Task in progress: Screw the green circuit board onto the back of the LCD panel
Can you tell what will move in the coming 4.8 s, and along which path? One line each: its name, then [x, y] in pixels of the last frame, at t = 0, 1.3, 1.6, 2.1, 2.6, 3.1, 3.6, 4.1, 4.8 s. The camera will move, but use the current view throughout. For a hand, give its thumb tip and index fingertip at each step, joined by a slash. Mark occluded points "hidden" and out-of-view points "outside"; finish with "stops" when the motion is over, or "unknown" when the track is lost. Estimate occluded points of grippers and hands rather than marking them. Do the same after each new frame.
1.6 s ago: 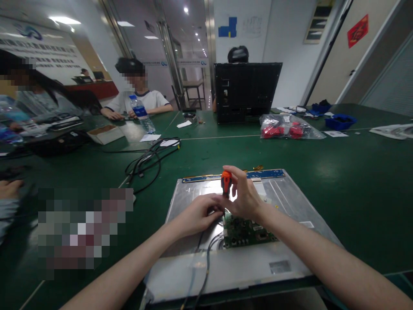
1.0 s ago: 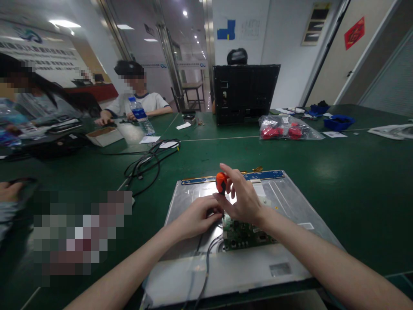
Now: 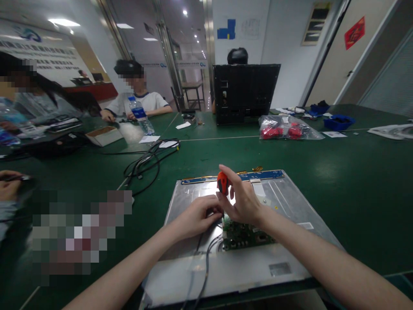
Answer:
right hand: [220, 194]/[219, 167] [215, 195]/[213, 174] [220, 194]/[216, 171] [222, 194]/[221, 169] [219, 193]/[222, 170] [217, 193]/[213, 168] [215, 196]/[219, 172] [218, 192]/[215, 171] [219, 196]/[218, 174]

